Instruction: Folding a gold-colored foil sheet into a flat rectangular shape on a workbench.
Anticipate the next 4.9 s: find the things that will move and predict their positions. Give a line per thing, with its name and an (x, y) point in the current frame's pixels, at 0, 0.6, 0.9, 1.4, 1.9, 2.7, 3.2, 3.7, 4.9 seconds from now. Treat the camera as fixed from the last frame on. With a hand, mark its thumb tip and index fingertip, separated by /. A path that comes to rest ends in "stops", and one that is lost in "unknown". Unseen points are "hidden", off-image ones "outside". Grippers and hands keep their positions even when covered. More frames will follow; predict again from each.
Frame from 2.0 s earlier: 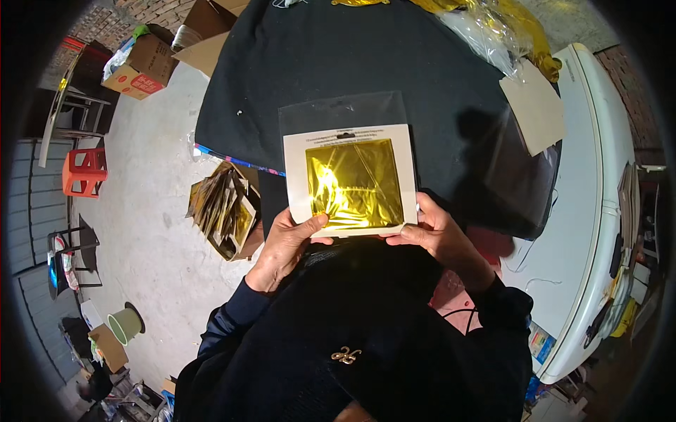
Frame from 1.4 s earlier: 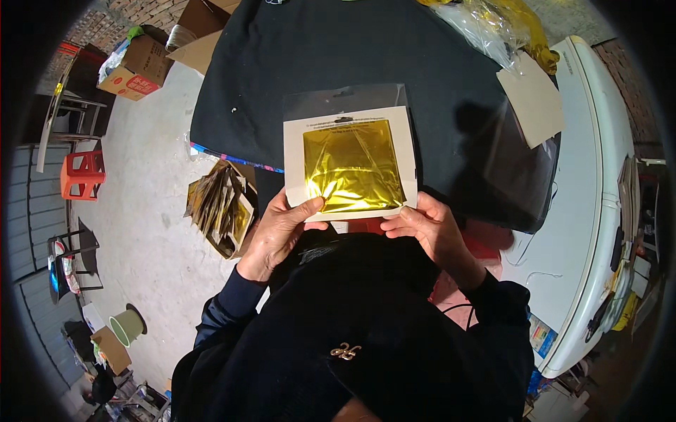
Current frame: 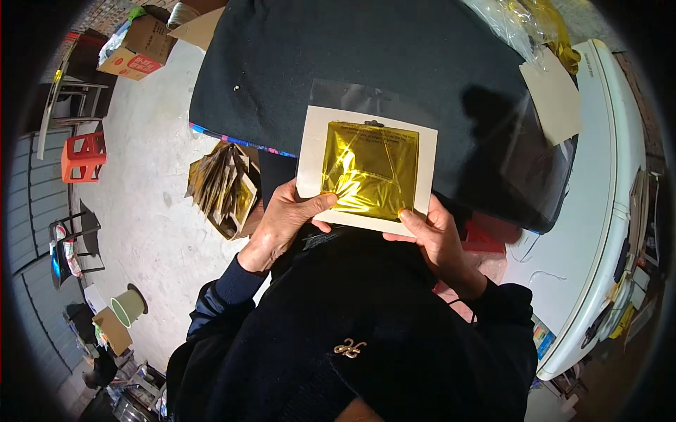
gold foil on backing card in clear sleeve: (369, 170) (375, 167) (374, 165) (372, 162) (368, 151) (372, 96) (370, 90) (369, 88) (365, 92)
left hand: (334, 196)/(332, 181) (333, 207)/(333, 184) (335, 206)/(331, 212) (330, 208)/(328, 216) (329, 198)/(324, 224) (319, 131)/(290, 122) (425, 153)/(439, 104) (421, 156)/(433, 100) (415, 145)/(416, 86)
right hand: (405, 211)/(396, 191) (412, 207)/(401, 194) (412, 202)/(402, 196) (416, 201)/(408, 194) (422, 196)/(412, 198) (424, 141)/(433, 159) (427, 143)/(440, 156) (426, 155)/(425, 131) (492, 18)/(492, 17)

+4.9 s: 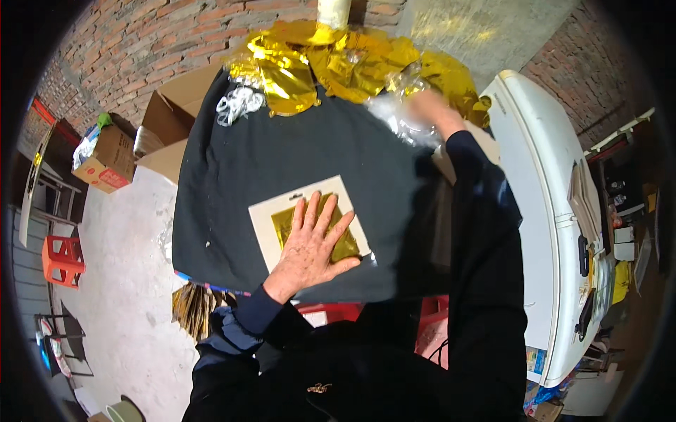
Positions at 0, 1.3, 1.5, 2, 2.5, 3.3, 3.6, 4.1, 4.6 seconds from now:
thin clear plastic straw: hidden (370, 267) (370, 254) (357, 234) (357, 226) hidden hidden hidden hidden
left hand: (359, 261)/(351, 212) (352, 252)/(364, 223) (353, 253)/(365, 221) (339, 241)/(348, 214) (339, 243)/(351, 214) (344, 241)/(355, 217) (359, 250)/(355, 217) unknown
right hand: (410, 107)/(410, 105) (383, 284)/(392, 290) (384, 275)/(391, 281) (369, 258)/(374, 259) (368, 255)/(364, 230) (385, 256)/(377, 246) (392, 277)/(381, 270) (384, 266)/(380, 262) (380, 266)/(382, 262)

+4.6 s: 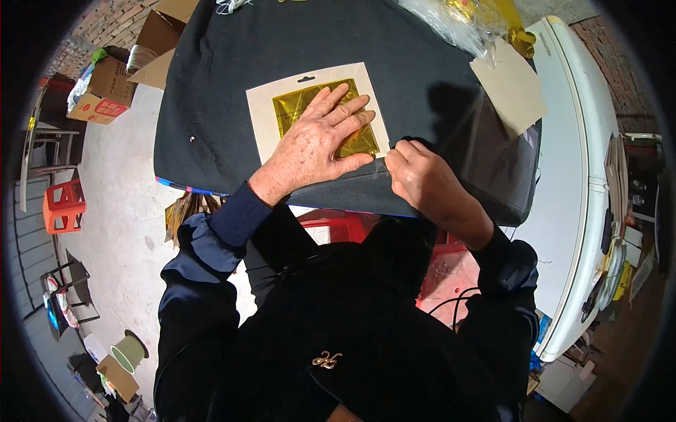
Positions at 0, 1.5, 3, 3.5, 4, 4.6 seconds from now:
gold foil on backing card in clear sleeve: (320, 119) (326, 147) stops
right hand: (395, 175)/(398, 170) (388, 213)/(386, 208) (381, 216)/(374, 208) (379, 217)/(376, 212) (377, 214)/(385, 217) (376, 219)/(382, 219)

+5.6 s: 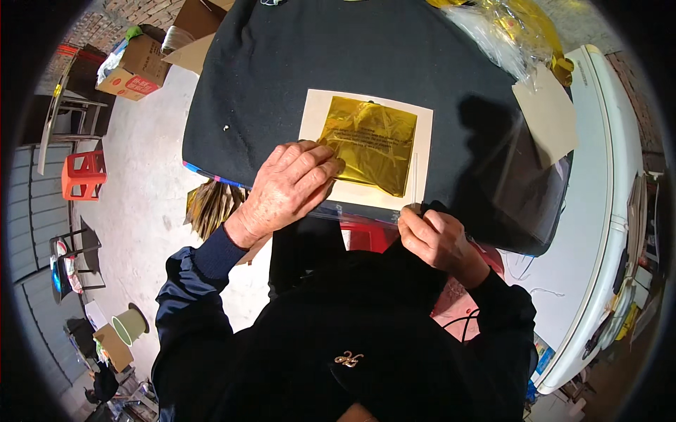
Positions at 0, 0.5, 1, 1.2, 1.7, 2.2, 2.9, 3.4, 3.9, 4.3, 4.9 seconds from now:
thin clear plastic straw: (415, 178) (416, 176) (416, 179) (417, 180) (419, 180) (422, 174) (420, 167) (425, 170) (424, 160) (421, 161) (419, 164)
left hand: (329, 184)/(342, 162) (374, 172)/(402, 157) (403, 190)/(430, 162) (402, 198)/(429, 159) (409, 202)/(434, 154) (410, 192)/(428, 150) (404, 192)/(424, 146) (399, 204)/(431, 160) (291, 145)/(288, 109) (316, 184)/(304, 160) (311, 188)/(298, 178)
right hand: (410, 228)/(405, 228) (409, 226)/(412, 230) (411, 223)/(414, 224) (409, 221)/(413, 221) (409, 222)/(409, 218) (414, 214)/(416, 210) (418, 198)/(424, 196) (424, 194)/(432, 186) (427, 191)/(435, 170) (423, 188)/(436, 171) (419, 190)/(432, 184)

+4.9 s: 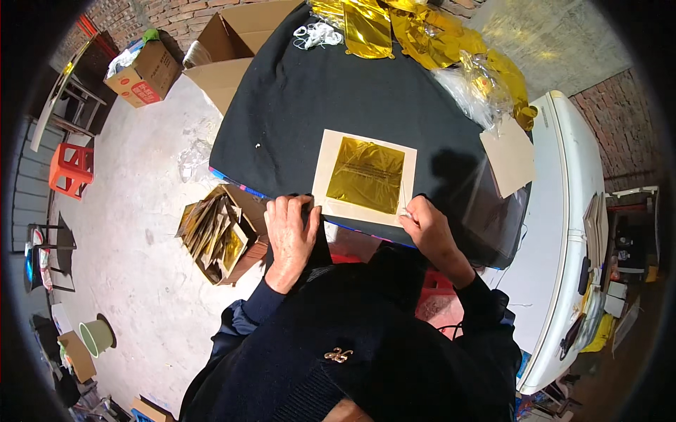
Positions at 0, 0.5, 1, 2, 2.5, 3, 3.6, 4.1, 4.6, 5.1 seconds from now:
gold foil on backing card in clear sleeve: (365, 176) (360, 177) (358, 186) (368, 165) (369, 192) (368, 167) (364, 168) (336, 183) (334, 185) (294, 146)
thin clear plastic straw: (405, 193) (401, 192) (399, 195) hidden hidden hidden hidden (384, 173) (376, 164) hidden
left hand: (317, 209)/(307, 199) (309, 213)/(307, 204) (308, 224)/(314, 222) (318, 197)/(307, 199) (346, 243)/(352, 249) (340, 230)/(352, 228) (335, 220)/(347, 220) (300, 211)/(306, 218) (310, 218)/(313, 220) (254, 143)/(254, 157)
right hand: (403, 215)/(414, 210) (404, 215)/(415, 210) (402, 214)/(412, 208) (412, 182)/(425, 189) (410, 182)/(408, 174) (408, 162)/(399, 145) (417, 151)/(418, 142) (396, 199)/(397, 181) (381, 202)/(384, 191) (390, 189)/(391, 173)

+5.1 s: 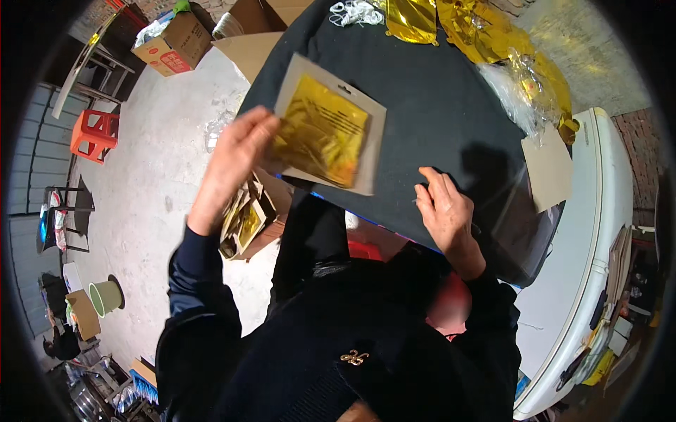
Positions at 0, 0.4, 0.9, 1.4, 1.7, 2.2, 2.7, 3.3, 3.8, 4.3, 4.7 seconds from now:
gold foil on backing card in clear sleeve: (322, 129) (333, 105) (351, 122) (363, 157) (378, 149) (397, 117) (383, 114) (373, 136) (355, 145) (350, 151) (348, 159)
thin clear plastic straw: hidden hidden hidden hidden hidden hidden hidden (440, 131) (421, 148) (402, 155) (394, 161)
left hand: (277, 121)/(277, 136) (304, 79)/(294, 84) (297, 107)/(294, 122) (299, 177)/(314, 180) (322, 182)/(328, 180) (316, 165)/(315, 147) (309, 142)/(302, 118) (311, 140)/(314, 146) (310, 142)/(321, 131) (310, 148)/(317, 136) (304, 169)/(309, 141)
right hand: (422, 187)/(425, 170) (414, 196)/(417, 183) (426, 169)/(427, 151) (423, 134)/(410, 130) (453, 121)/(436, 118) (460, 135)/(458, 120) (463, 128)/(459, 127) (452, 135)/(443, 147) (403, 179)/(413, 145) (392, 182)/(407, 151) (403, 178)/(399, 165)

